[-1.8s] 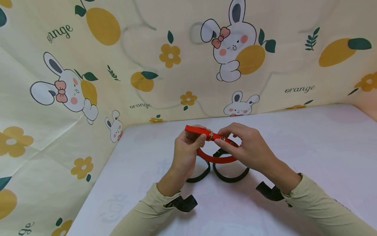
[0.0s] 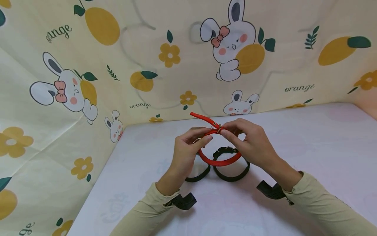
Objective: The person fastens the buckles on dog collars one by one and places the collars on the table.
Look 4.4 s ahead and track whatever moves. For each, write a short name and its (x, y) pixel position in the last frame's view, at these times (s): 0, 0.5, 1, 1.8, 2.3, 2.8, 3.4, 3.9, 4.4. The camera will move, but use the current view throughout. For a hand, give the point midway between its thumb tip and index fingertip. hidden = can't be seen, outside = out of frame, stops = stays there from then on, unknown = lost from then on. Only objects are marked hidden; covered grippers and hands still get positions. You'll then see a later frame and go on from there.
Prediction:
left hand: (214, 132) (213, 131) (213, 131) (209, 129) (210, 131) (208, 132) (206, 128) (202, 127) (208, 132)
right hand: (225, 132) (225, 132) (223, 133) (221, 135) (220, 137) (219, 139) (219, 137) (221, 136) (223, 136)

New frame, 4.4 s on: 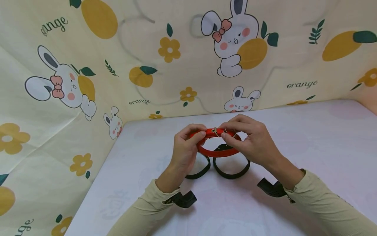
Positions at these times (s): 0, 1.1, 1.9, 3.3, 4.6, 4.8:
red dog collar: (218, 142) (217, 137) (215, 136) (211, 134) (213, 130) (215, 132)
left hand: (208, 129) (213, 132) (215, 136) (211, 131) (206, 127) (208, 128)
right hand: (224, 133) (226, 132) (225, 135) (228, 131) (232, 126) (229, 128)

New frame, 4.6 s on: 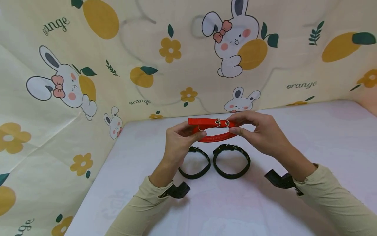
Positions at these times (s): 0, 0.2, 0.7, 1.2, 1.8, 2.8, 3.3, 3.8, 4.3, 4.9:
red dog collar: (214, 130) (215, 132) (218, 140) (217, 139) (217, 141) (215, 144) (213, 143) (214, 141) (216, 139) (224, 137)
left hand: (206, 127) (209, 128) (219, 137) (218, 136) (218, 135) (219, 137) (217, 135) (214, 132) (211, 128) (212, 129)
right hand: (232, 126) (230, 128) (221, 134) (222, 134) (226, 134) (228, 139) (222, 138) (223, 137) (225, 134) (227, 130)

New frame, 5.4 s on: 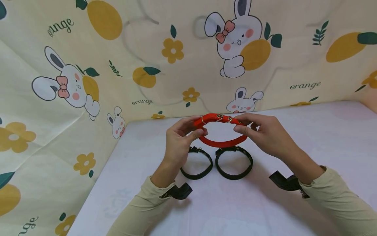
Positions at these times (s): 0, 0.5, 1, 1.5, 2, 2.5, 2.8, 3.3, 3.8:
red dog collar: (222, 130) (221, 129) (211, 120) (214, 123) (218, 120) (214, 125) (212, 127) (211, 130) (212, 136)
left hand: (205, 123) (203, 121) (193, 114) (194, 115) (202, 121) (201, 125) (200, 128) (200, 132) (202, 137)
right hand: (236, 127) (235, 122) (239, 124) (238, 123) (239, 120) (234, 125) (230, 127) (227, 129) (227, 133)

